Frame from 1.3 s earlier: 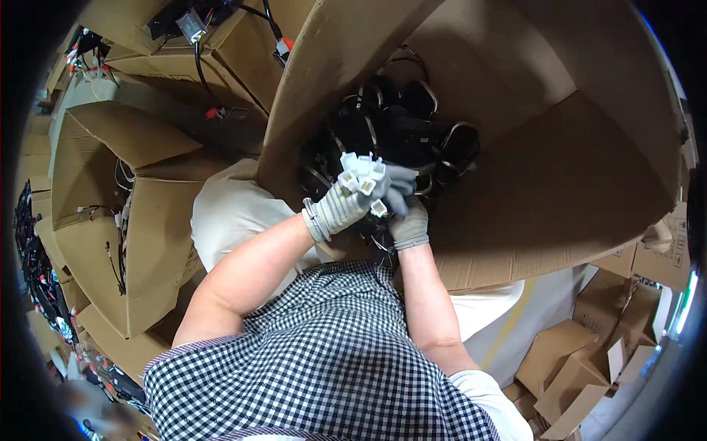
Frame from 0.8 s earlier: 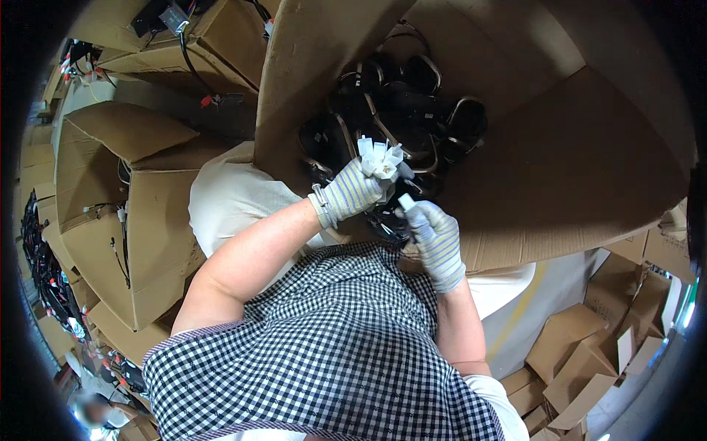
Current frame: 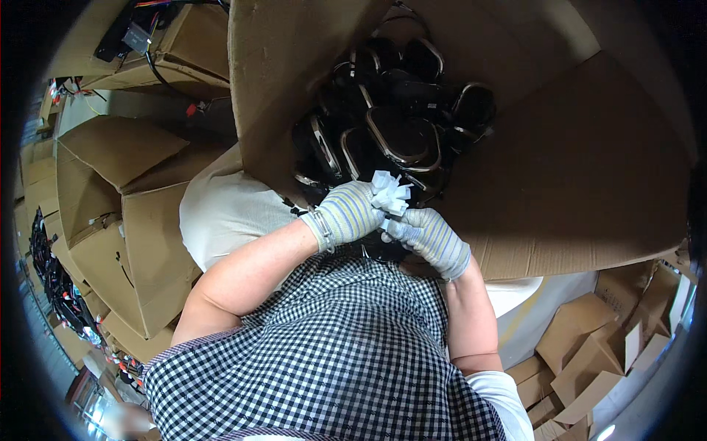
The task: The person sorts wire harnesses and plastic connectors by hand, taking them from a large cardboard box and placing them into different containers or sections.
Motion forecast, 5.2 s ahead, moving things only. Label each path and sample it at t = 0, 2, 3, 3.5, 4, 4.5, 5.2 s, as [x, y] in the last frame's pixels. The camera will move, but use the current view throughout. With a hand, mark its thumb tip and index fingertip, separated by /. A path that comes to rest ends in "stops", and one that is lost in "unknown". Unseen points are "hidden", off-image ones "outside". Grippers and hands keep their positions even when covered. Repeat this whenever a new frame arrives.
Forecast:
bunch of black display units with white connectors: [388, 193] [345, 144] [363, 186] [302, 172] [270, 145] [281, 151] [319, 139]
white test plug with coloured wires: [390, 226] [431, 174] [389, 198] [470, 155] [468, 132] [470, 134] [365, 147]
left hand: [380, 215]/[380, 206] [367, 153]/[371, 142] [368, 202]/[376, 185] [329, 161]/[342, 151] [324, 134]/[316, 120] [335, 147]/[322, 127] [345, 142]/[350, 130]
right hand: [389, 223]/[385, 231] [436, 174]/[421, 190] [402, 194]/[395, 212] [468, 152]/[456, 148] [467, 131]/[460, 127] [462, 134]/[458, 129] [367, 159]/[370, 157]

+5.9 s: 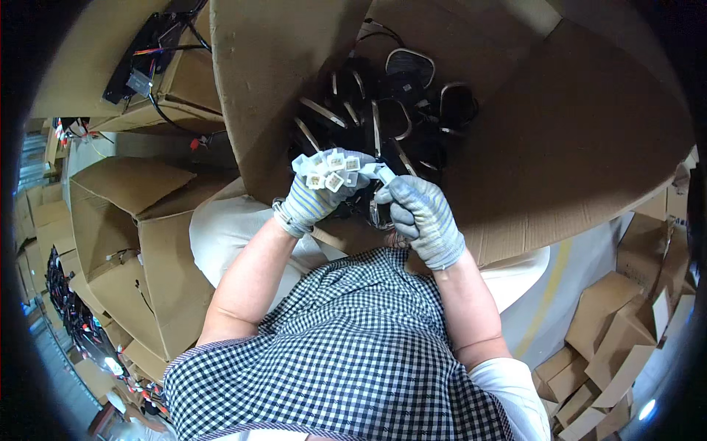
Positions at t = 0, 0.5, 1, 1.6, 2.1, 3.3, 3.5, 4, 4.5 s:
bunch of black display units with white connectors: [331, 171] [333, 202] [322, 189] [332, 173] [352, 201] [344, 185] [343, 190] [215, 202] [115, 264]
white test plug with coloured wires: [386, 174] [357, 222] [394, 167] [426, 119] [372, 221] [403, 220] [402, 223] [423, 210] [407, 217]
left hand: [368, 177]/[368, 166] [341, 224]/[351, 213] [344, 207]/[348, 194] [345, 190]/[354, 178] [372, 209]/[390, 193] [361, 210]/[369, 196] [360, 214]/[369, 198] [100, 192]/[133, 180] [68, 259]/[63, 253]
right hand: [399, 178]/[385, 196] [355, 217]/[349, 222] [442, 157]/[432, 157] [429, 128]/[430, 128] [378, 234]/[373, 226] [425, 233]/[421, 208] [421, 240]/[416, 212] [424, 219]/[420, 207] [406, 224]/[405, 214]

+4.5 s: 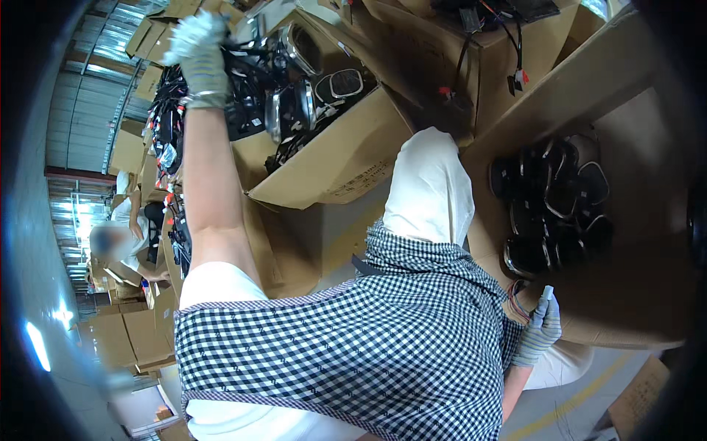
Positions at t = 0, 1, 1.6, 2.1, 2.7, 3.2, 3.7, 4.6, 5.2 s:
bunch of black display units with white connectors: [256, 77] [299, 82] stops
white test plug with coloured wires: [548, 292] [537, 242] [540, 242] [534, 251] [523, 270] [523, 270] [507, 275] [549, 227] [548, 297]
second bunch of black display units with white connectors: hidden hidden [584, 218] [534, 200] [510, 258] [506, 260] [496, 259] [525, 255] [539, 287]
left hand: [209, 30]/[209, 21] [564, 211]/[574, 203] [568, 223]/[572, 215] [525, 220]/[532, 207] [508, 269]/[517, 254] [495, 257]/[511, 246] [493, 259]/[514, 251] [516, 258]/[519, 250] [537, 290]/[570, 294]
right hand: [543, 298]/[548, 289] [543, 257]/[544, 263] [544, 258]/[544, 260] [538, 259]/[533, 263] [528, 275]/[515, 283] [531, 275]/[514, 280] [516, 280]/[498, 291] [555, 232]/[554, 235] [550, 306]/[548, 301]

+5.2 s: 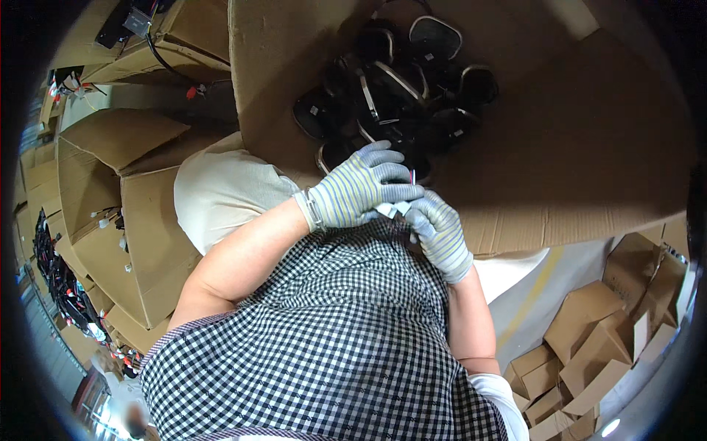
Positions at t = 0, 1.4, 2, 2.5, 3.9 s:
white test plug with coloured wires: [403, 207] [418, 137] [398, 172] [424, 175] [338, 82]
second bunch of black display units with white connectors: [386, 207] [367, 219] [372, 163] [375, 163] [391, 244]
left hand: [387, 210]/[421, 190] [355, 235]/[364, 222] [387, 169]/[395, 152] [386, 165]/[398, 154] [384, 259]/[391, 253]
right hand: [409, 213]/[408, 209] [425, 139]/[425, 131] [403, 181]/[395, 168] [430, 179]/[416, 190] [347, 84]/[344, 77]

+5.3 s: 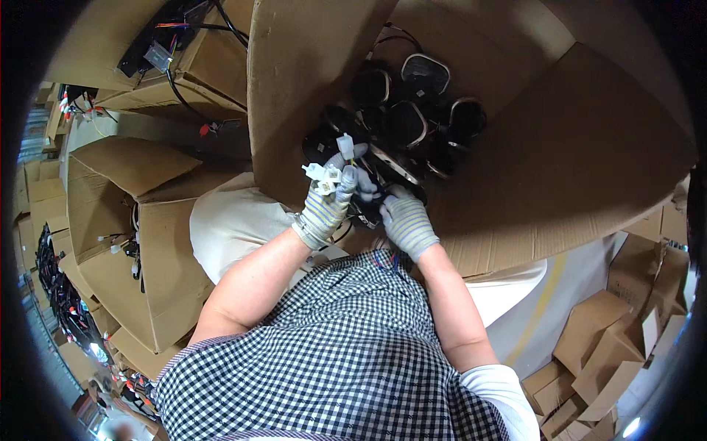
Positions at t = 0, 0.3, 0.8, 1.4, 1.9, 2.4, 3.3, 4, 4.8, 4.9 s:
white test plug with coloured wires: hidden [401, 204] [395, 235] [383, 125] [387, 136] [384, 208] [409, 217] [390, 259] [400, 255] [424, 221]
second bunch of black display units with white connectors: [330, 171] [346, 185] [360, 218] [373, 265] [384, 243] [360, 196] [360, 208] [375, 244] [373, 234] [363, 236]
left hand: [356, 166]/[361, 150] [378, 189]/[380, 175] [374, 237]/[369, 230] [365, 277]/[368, 272] [382, 254]/[392, 249] [384, 209]/[391, 190] [387, 223]/[389, 214] [373, 257]/[364, 249] stops
right hand: [384, 209]/[387, 204] [410, 211]/[398, 219] [400, 234]/[403, 241] [385, 130]/[389, 132] [396, 146]/[392, 146] [385, 219]/[380, 209] [415, 225]/[417, 228] [421, 241]/[429, 207] [414, 254]/[413, 252] [429, 235]/[427, 235]

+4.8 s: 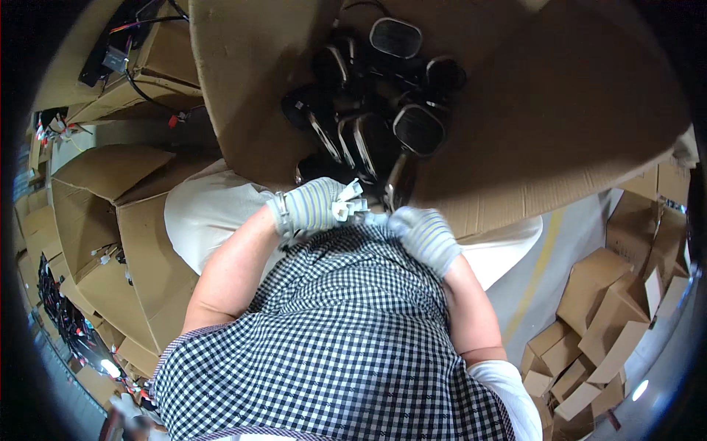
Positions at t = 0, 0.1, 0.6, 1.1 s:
white test plug with coloured wires: [382, 220] [403, 182] [360, 96] hidden
second bunch of black display units with white connectors: [349, 202] [338, 204] [353, 196] [320, 152]
left hand: [355, 223]/[347, 216] [349, 225]/[344, 215] [347, 212]/[354, 203] [327, 146]/[330, 139]
right hand: [395, 218]/[395, 216] [409, 196]/[407, 197] [362, 103]/[364, 102] [385, 125]/[375, 117]

